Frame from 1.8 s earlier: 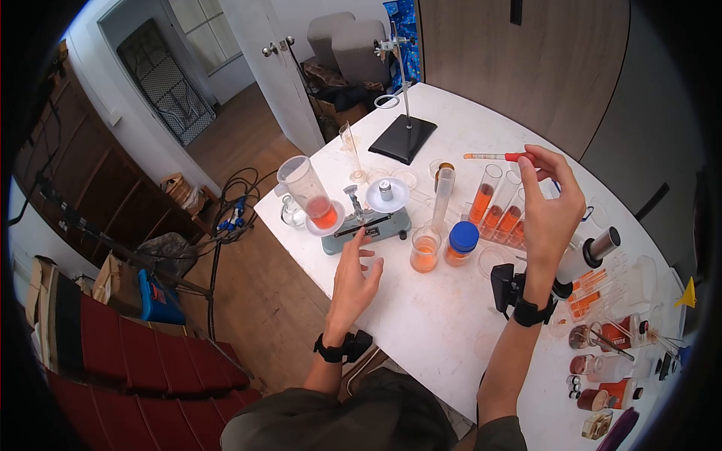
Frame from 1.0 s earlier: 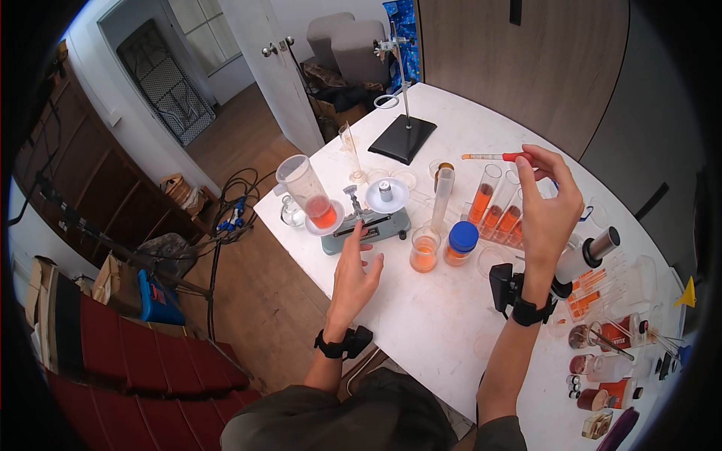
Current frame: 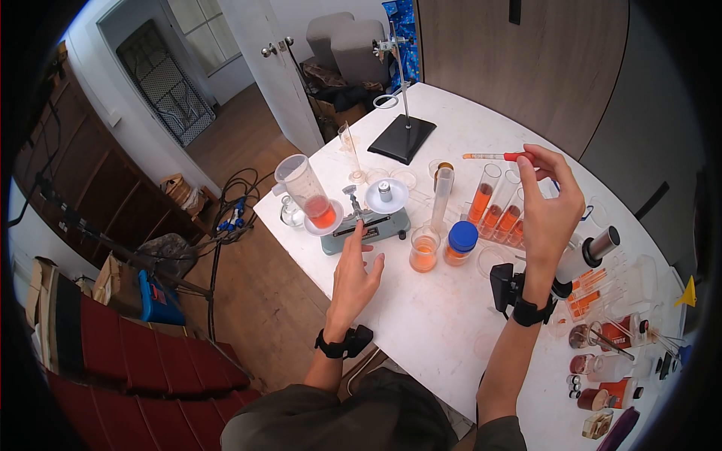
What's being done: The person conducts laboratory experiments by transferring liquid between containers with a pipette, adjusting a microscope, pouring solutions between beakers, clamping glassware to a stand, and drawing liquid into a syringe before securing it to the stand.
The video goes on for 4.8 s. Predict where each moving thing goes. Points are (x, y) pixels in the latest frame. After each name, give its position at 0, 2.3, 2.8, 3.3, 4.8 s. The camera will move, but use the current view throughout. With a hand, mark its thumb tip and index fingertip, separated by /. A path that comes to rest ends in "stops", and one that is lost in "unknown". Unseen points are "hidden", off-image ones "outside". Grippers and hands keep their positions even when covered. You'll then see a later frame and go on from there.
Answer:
left hand: (380, 257)/(358, 220) (381, 257)/(361, 221) (382, 258)/(360, 221) (384, 259)/(362, 222) (380, 262)/(383, 248)

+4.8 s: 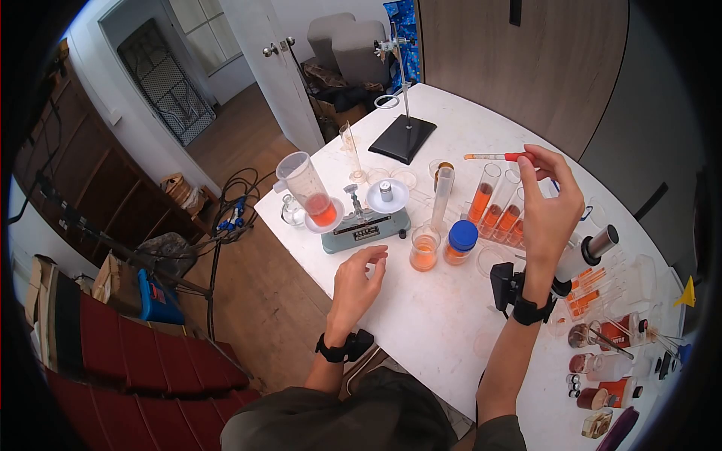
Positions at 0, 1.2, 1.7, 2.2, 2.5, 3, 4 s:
left hand: (381, 260)/(383, 247) (379, 249)/(360, 217) (380, 249)/(360, 219) (379, 249)/(362, 219) stops

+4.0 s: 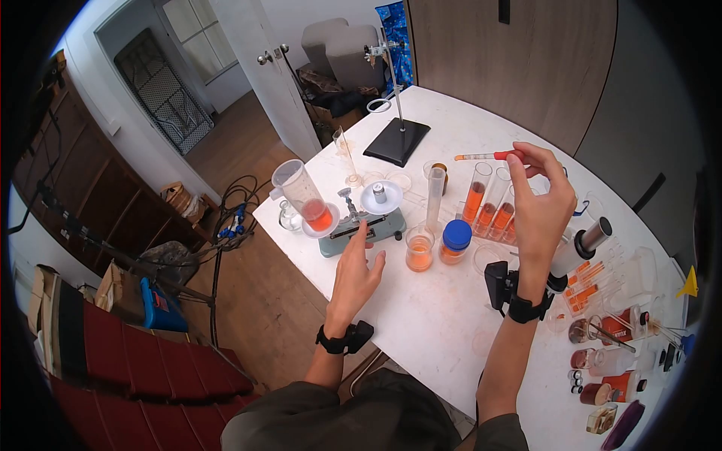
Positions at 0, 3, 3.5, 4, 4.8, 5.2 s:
left hand: (381, 254)/(362, 221) (393, 257)/(366, 219) (395, 258)/(367, 217) (400, 259)/(372, 216) stops

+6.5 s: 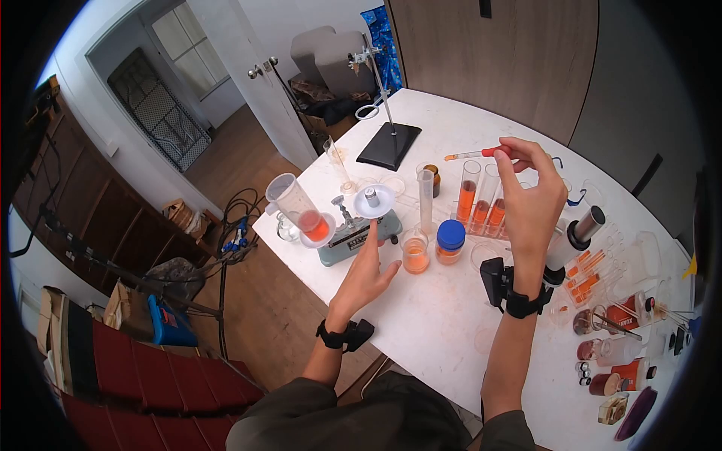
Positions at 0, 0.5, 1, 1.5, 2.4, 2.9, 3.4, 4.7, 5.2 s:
glass dropper with red bulb: (477, 153) (479, 153) (490, 151) (482, 148) (278, 160) (278, 169) (419, 118) (473, 154) (368, 123)
left hand: (398, 266)/(369, 222) (395, 273)/(378, 234) (395, 254)/(397, 231) (408, 230)/(411, 210) (412, 240)/(415, 217) (414, 248)/(410, 209) (412, 228)/(422, 225) stops
right hand: (499, 156)/(503, 144) (503, 156)/(507, 143) (510, 155)/(514, 142) (508, 152)/(513, 138) (291, 153)/(290, 141) (289, 157)/(285, 149) (445, 109)/(442, 99) (483, 143)/(486, 136) (392, 111)/(391, 98)

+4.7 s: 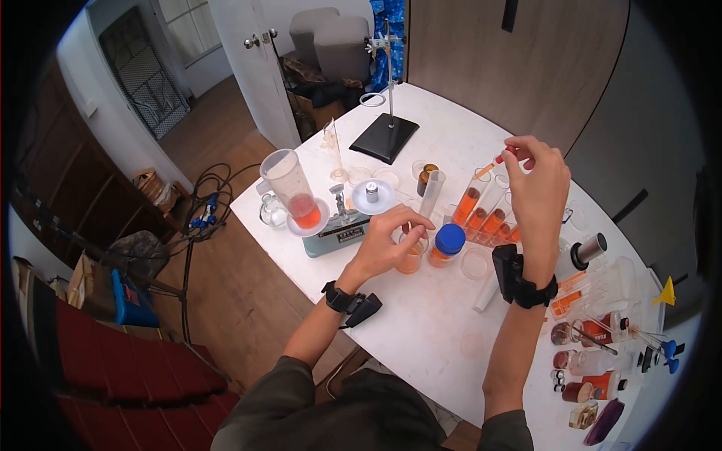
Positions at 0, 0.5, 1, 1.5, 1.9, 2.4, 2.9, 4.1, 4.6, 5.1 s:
glass dropper with red bulb: (493, 163) (423, 114) (287, 144) (290, 145) (412, 103) (514, 149) (504, 158) (416, 235) (417, 244) (420, 240)
small glass beaker of orange liquid: (411, 255) (411, 255) (411, 255) (411, 255) (411, 255) (411, 255) (411, 255) (407, 252) (396, 248) (393, 250)
left hand: (419, 230)/(429, 227) (421, 232)/(429, 227) (427, 231)/(432, 231) (424, 233)/(435, 234) (422, 231)/(430, 225) (421, 225)/(431, 224) (423, 227)/(432, 225) (410, 257)/(402, 229) (407, 260)/(400, 231) (406, 259)/(393, 232)
right hand: (505, 156)/(509, 149) (452, 108)/(456, 94) (293, 132)/(296, 124) (299, 131)/(298, 123) (442, 95)/(444, 86) (535, 139)/(534, 136) (520, 149)/(520, 148) (427, 235)/(427, 230) (423, 242)/(424, 237) (422, 243)/(426, 234)

